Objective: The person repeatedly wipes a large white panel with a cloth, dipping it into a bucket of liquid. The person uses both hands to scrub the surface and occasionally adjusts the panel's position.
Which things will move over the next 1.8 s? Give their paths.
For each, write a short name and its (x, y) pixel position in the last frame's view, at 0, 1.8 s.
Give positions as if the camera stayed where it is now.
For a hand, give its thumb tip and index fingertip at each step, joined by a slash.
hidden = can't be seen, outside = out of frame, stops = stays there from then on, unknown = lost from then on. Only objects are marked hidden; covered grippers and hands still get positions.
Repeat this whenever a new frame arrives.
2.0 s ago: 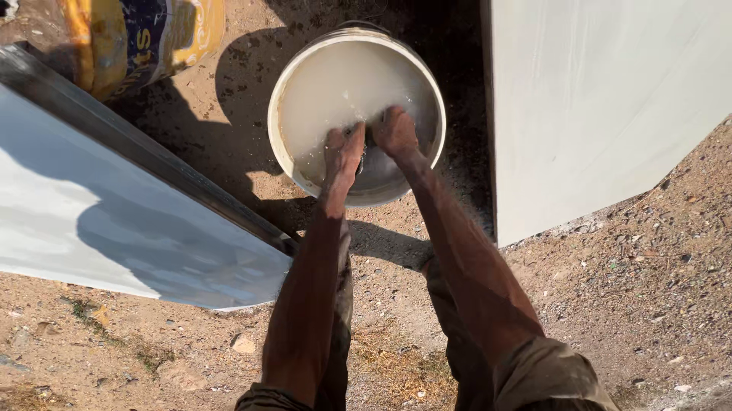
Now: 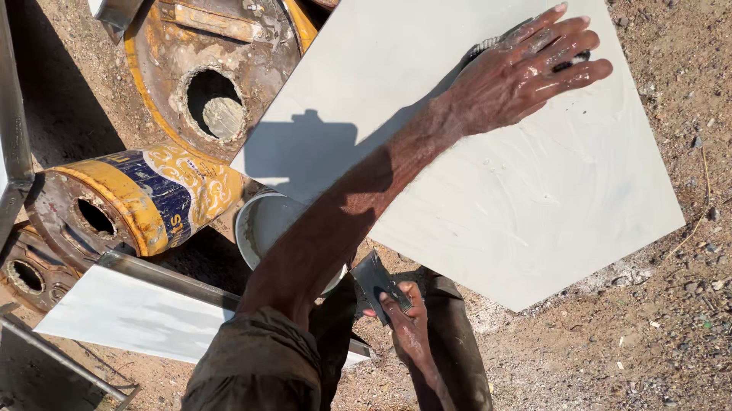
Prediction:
left hand: (555, 65)/(612, 57) (374, 186)/(392, 165)
right hand: (386, 294)/(393, 294) (536, 32)/(594, 5)

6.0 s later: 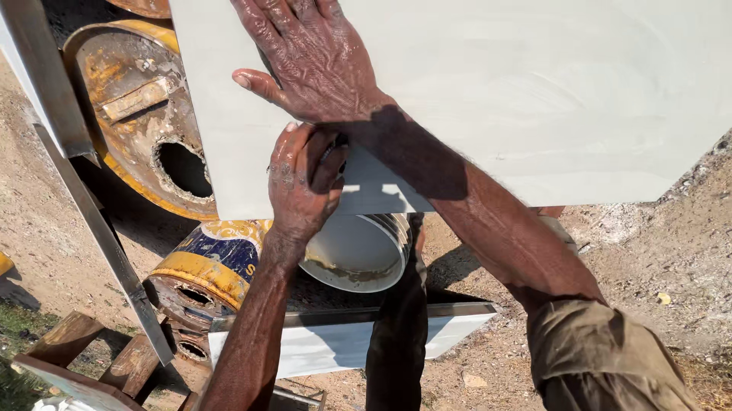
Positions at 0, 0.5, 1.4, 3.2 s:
black and white striped cloth: (334, 154) (206, 150) (228, 145) (296, 23)
left hand: (341, 172)/(337, 146) (215, 149)/(196, 122) (236, 151)/(222, 120) (322, 61)/(311, 5)

